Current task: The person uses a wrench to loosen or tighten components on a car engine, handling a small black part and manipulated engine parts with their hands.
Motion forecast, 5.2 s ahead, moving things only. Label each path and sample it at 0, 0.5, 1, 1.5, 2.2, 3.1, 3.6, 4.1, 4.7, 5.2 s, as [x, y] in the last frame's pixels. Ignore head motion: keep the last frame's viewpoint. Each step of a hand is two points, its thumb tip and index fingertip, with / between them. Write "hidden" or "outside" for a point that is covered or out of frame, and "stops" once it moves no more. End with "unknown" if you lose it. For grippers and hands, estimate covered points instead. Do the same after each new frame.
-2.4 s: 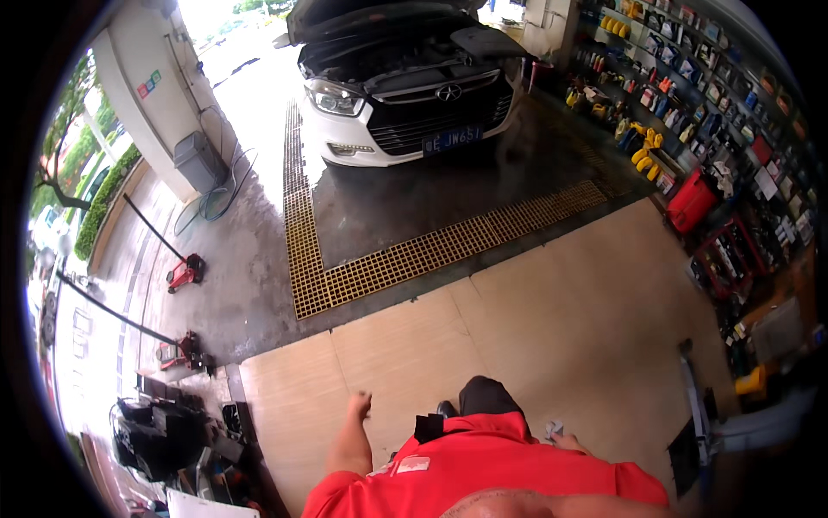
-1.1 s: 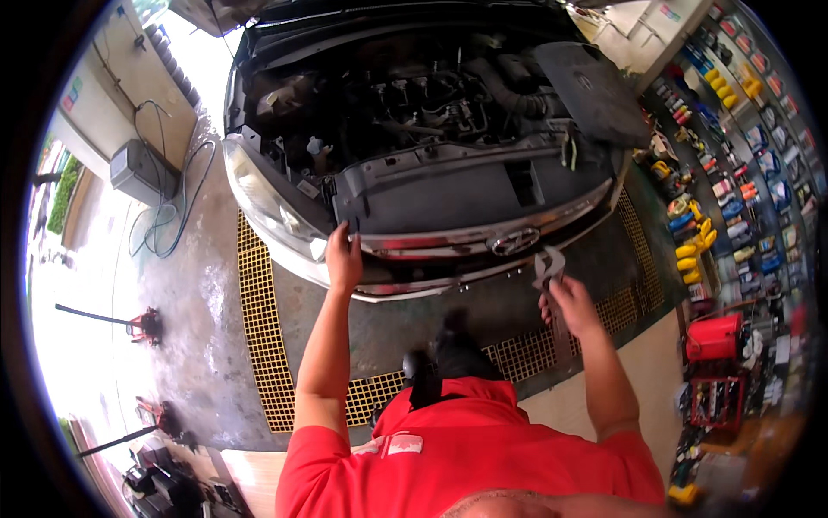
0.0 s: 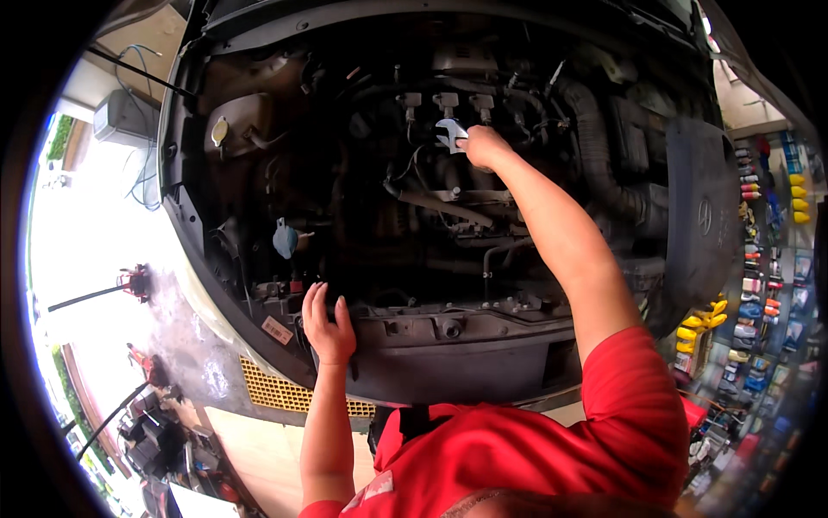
silver adjustable wrench: [476, 142] [480, 133] [478, 131] [479, 132] [481, 132] [482, 132] [478, 132] [477, 127] [513, 80] [563, 354]
small black plastic part: [353, 368] hidden hidden hidden hidden hidden hidden hidden hidden [384, 211]
left hand: [339, 299]/[324, 283] [343, 302]/[330, 285] [343, 303]/[332, 286] [342, 304]/[332, 286] [346, 302]/[335, 285] [353, 305]/[339, 285] [353, 304]/[339, 285] [354, 304]/[340, 284] [352, 303]/[338, 285] [391, 209]/[384, 207]
right hand: [458, 144]/[470, 145] [464, 136]/[476, 130] [461, 134]/[477, 128] [465, 134]/[477, 129] [464, 131]/[480, 126] [467, 133]/[485, 130] [462, 136]/[483, 132] [463, 134]/[484, 127] [456, 113]/[472, 103] [553, 330]/[549, 338]

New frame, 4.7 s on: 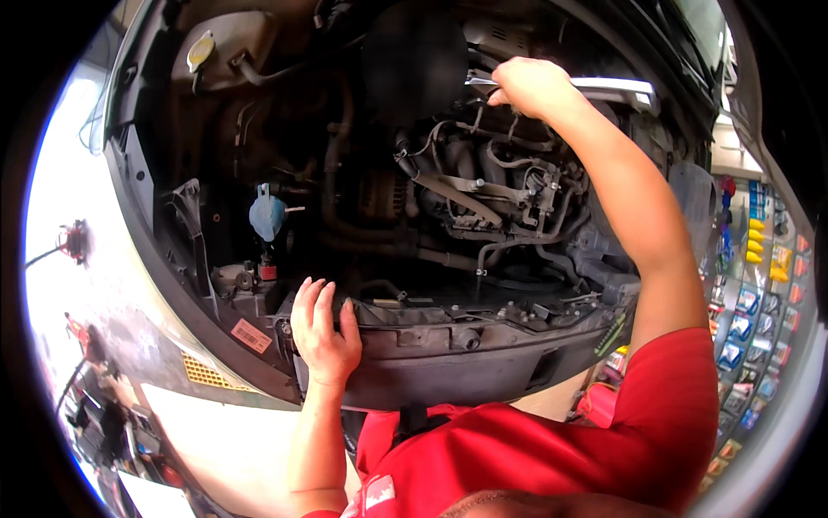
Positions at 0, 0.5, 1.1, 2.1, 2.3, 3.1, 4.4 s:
silver adjustable wrench: [567, 87] [556, 360] [524, 368] [569, 212] [516, 151] [494, 175] [514, 151]
left hand: [345, 304]/[330, 282] [405, 195]/[396, 192] [430, 104]/[426, 95] [438, 185]/[413, 182] [432, 175]/[403, 171] [446, 180]/[417, 181] [456, 188]/[428, 185]
right hand: [495, 100]/[513, 94] [550, 337]/[542, 343] [514, 354]/[507, 356] [561, 212]/[558, 214] [504, 145]/[514, 147] [468, 132]/[478, 141] [490, 134]/[503, 141]

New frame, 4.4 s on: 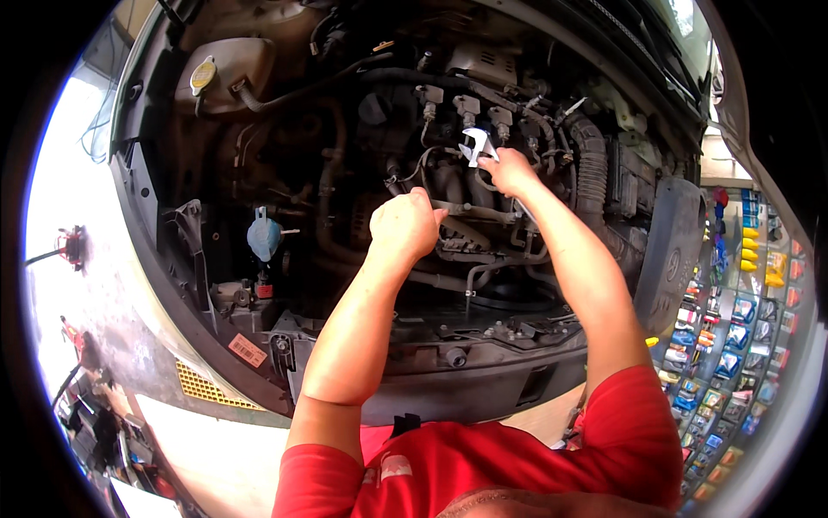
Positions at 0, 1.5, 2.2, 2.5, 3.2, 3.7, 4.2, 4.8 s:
silver adjustable wrench: [502, 175] [500, 200] [457, 208] [456, 208] [463, 208] [461, 208] [469, 205] [525, 162]
right hand: [478, 159]/[491, 166] [469, 159]/[480, 173] [447, 152]/[443, 171] [445, 149]/[446, 173] [447, 150]/[453, 176] [445, 151]/[450, 173] [447, 144]/[453, 172] [473, 146]/[481, 142]

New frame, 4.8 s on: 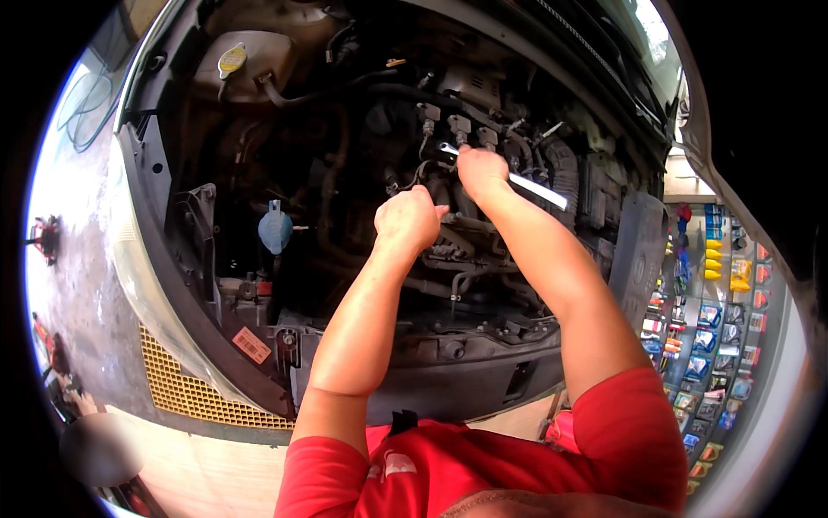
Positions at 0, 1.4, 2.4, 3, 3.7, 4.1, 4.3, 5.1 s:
silver adjustable wrench: [510, 177] [473, 179] [518, 163] [460, 219] [459, 214] [508, 182] [477, 179] [477, 211]
right hand: [464, 161]/[471, 158] [458, 168]/[468, 174] [475, 154]/[478, 150] [448, 167]/[446, 183] [441, 164]/[445, 185] [464, 165]/[472, 160] [459, 175]/[471, 178] [448, 168]/[459, 189]

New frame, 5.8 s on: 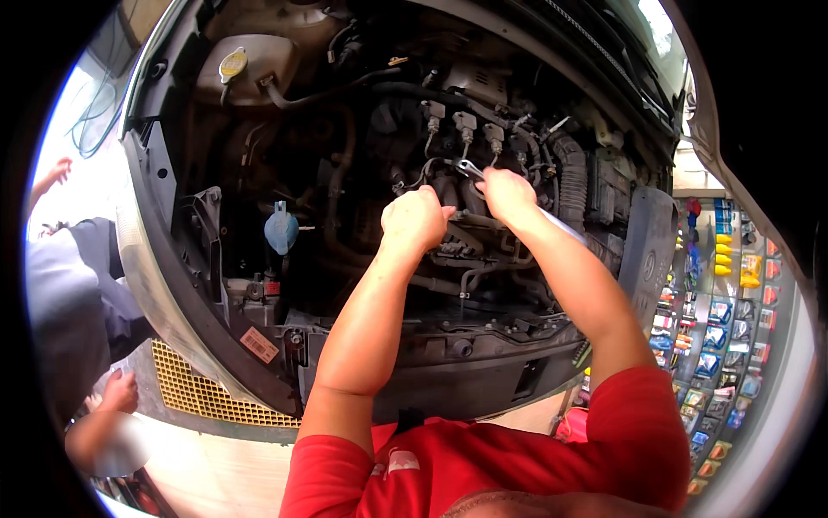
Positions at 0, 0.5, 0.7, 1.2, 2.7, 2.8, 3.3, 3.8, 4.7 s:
silver adjustable wrench: [520, 202] [540, 324] [513, 366] [500, 374] [510, 372] stops
left hand: [454, 210]/[425, 205] [430, 199]/[400, 190] [407, 179]/[385, 169] [430, 136]/[410, 131] [425, 139]/[407, 124] stops
right hand: [484, 185]/[493, 185] [530, 327]/[545, 305] [493, 368]/[507, 342] [469, 397]/[482, 371] [489, 383]/[496, 369] [489, 382]/[497, 369] unknown

